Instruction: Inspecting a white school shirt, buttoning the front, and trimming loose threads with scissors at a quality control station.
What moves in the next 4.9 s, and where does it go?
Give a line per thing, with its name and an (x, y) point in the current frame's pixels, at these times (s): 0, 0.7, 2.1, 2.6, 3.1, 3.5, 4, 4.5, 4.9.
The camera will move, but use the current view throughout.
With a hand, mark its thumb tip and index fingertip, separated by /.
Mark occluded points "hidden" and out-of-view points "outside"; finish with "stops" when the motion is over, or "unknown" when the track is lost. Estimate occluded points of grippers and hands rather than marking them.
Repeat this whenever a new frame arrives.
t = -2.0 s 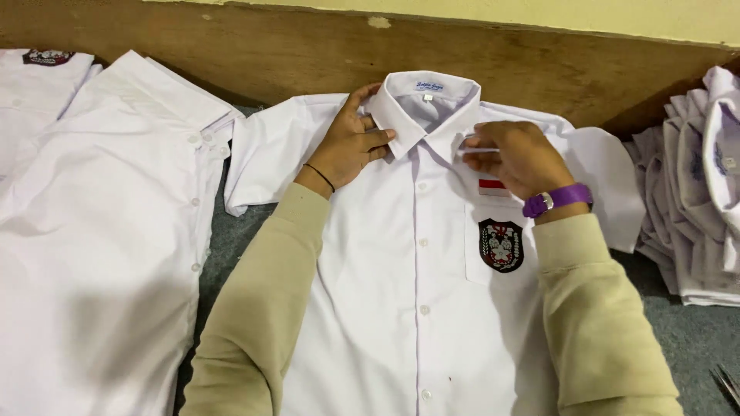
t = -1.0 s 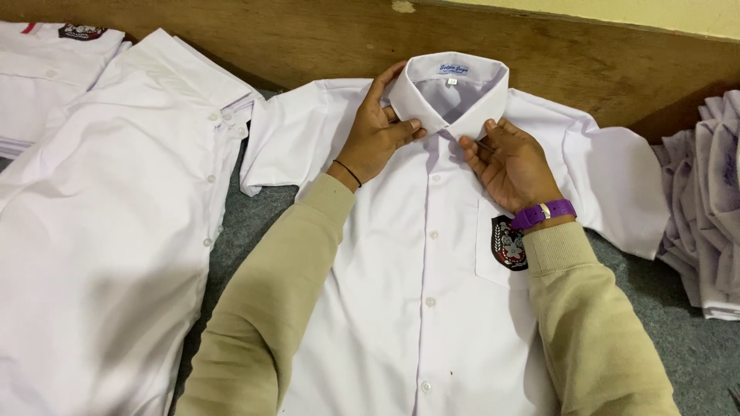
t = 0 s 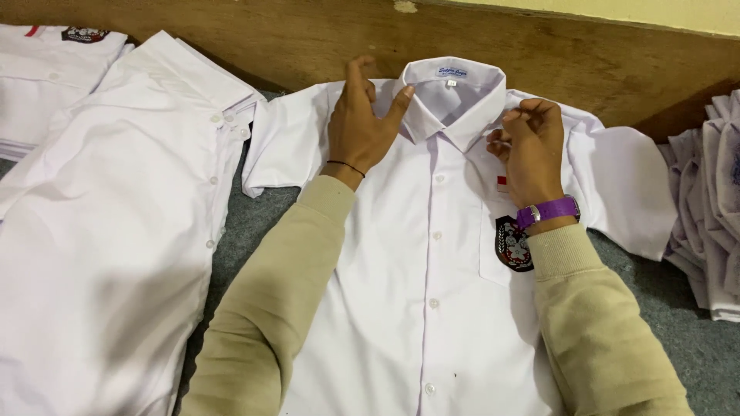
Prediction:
scissors with dark red handles: outside outside outside outside outside outside outside (738, 359) (506, 250)
left hand: (410, 88)/(376, 67) (435, 179)/(421, 159) (434, 214)/(432, 165) (441, 257)/(442, 189) (430, 317)/(440, 262) (430, 355)/(447, 262) (438, 356)/(450, 261) (438, 355)/(442, 244) (436, 339)/(429, 231)
right hand: (508, 117)/(522, 110) (448, 162)/(440, 151) (450, 205)/(448, 179) (441, 217)/(445, 180) (444, 217)/(446, 181) (619, 330)/(624, 289) outside (739, 325)/(671, 340) (486, 253)/(501, 246)

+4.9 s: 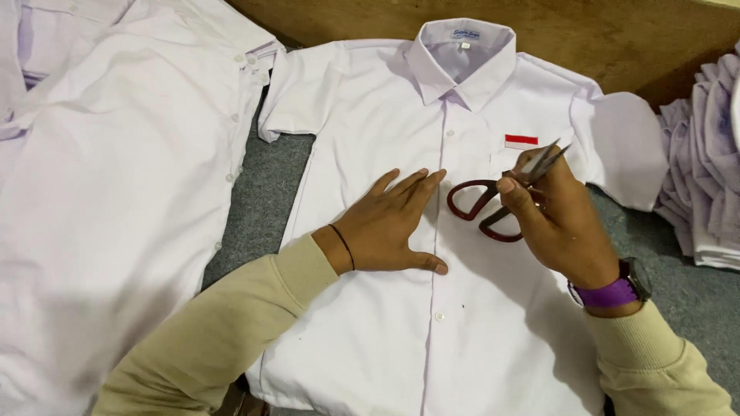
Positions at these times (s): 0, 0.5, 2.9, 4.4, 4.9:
scissors with dark red handles: (516, 185) (524, 158) (515, 153) (518, 144) (584, 203)
left hand: (446, 270)/(441, 172) (447, 267)/(441, 179) outside (530, 219)/(552, 224) (400, 159)/(411, 156)
right hand: (500, 180)/(513, 175) (501, 152)/(485, 161) (490, 143)/(474, 149) (488, 143)/(474, 155) (560, 210)/(557, 200)

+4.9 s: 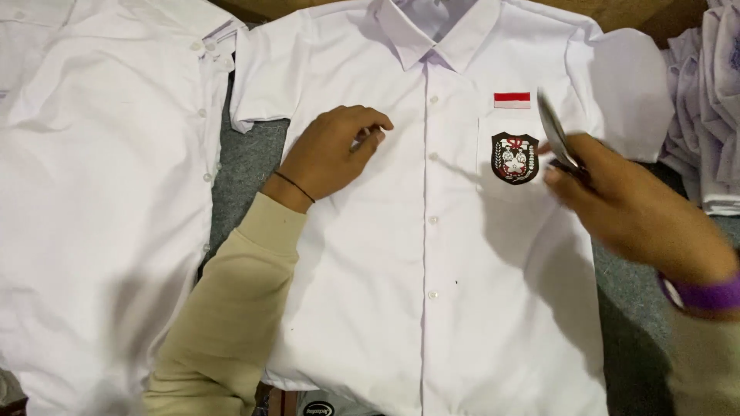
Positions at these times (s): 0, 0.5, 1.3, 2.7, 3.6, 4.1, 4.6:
scissors with dark red handles: (572, 164) (648, 255) stops
left hand: (377, 134)/(389, 129) (429, 211)/(440, 168) (435, 221)/(432, 151) (375, 218)/(351, 159) (281, 138)/(277, 150) (260, 130)/(264, 141) (250, 137)/(255, 132)
right hand: (551, 171)/(548, 160) (608, 257)/(632, 214) (431, 209)/(428, 169) stops

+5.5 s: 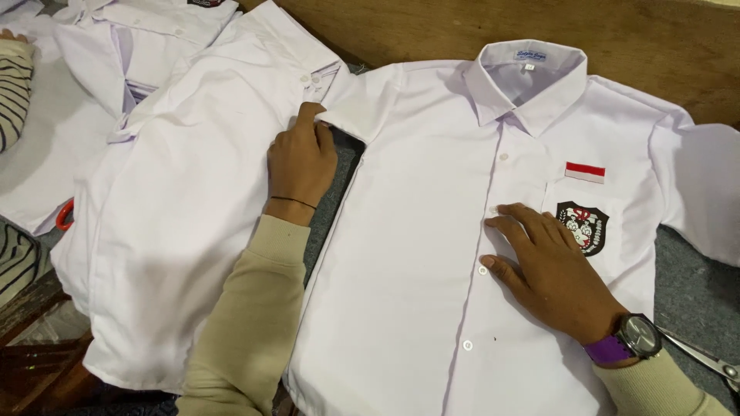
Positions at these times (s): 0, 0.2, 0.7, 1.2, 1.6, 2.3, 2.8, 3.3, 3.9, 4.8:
left hand: (318, 129)/(323, 117) (359, 138)/(370, 108) (344, 145)/(371, 129) (395, 109)/(408, 97) (430, 80)/(430, 81) (347, 95)/(365, 88) (378, 152)/(376, 157) (394, 160)/(405, 115) (369, 89)/(377, 73) (388, 122)/(398, 89)

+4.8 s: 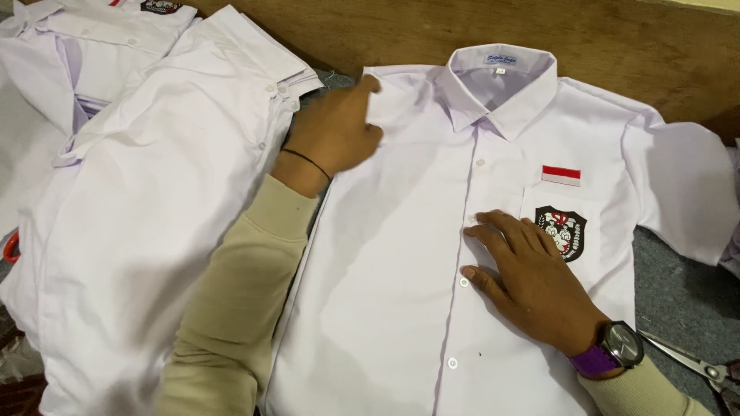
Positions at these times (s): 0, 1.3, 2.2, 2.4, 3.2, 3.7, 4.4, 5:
left hand: (362, 132)/(371, 96) (474, 206)/(478, 166) (473, 207)/(482, 168) (476, 220)/(480, 167) (468, 226)/(462, 186) (465, 228)/(480, 179) (474, 231)/(502, 176) (467, 228)/(493, 157)
right hand: (469, 272)/(469, 232) (510, 124)/(503, 90) (488, 116)/(492, 106) (488, 115)/(491, 106) (496, 111)/(495, 103) (497, 110)/(495, 100) (492, 114)/(493, 106) (491, 116)/(491, 104)

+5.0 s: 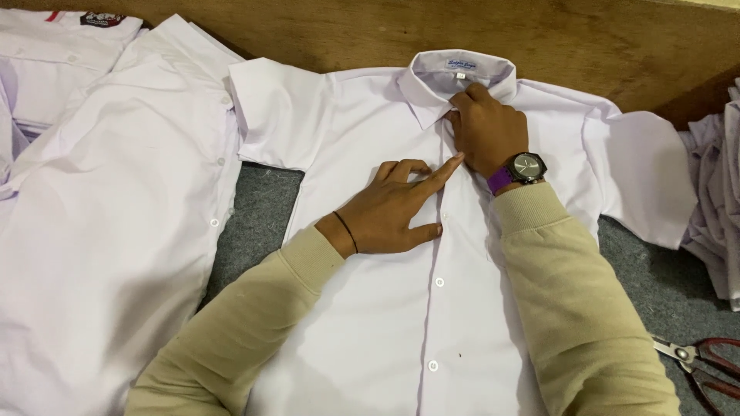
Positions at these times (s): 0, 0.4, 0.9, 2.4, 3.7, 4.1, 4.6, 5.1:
left hand: (438, 231)/(457, 158) (446, 238)/(463, 165) (446, 265)/(472, 174) (442, 235)/(464, 159) (446, 234)/(449, 187) (440, 239)/(446, 203) (440, 262)/(454, 205) (440, 268)/(454, 200)

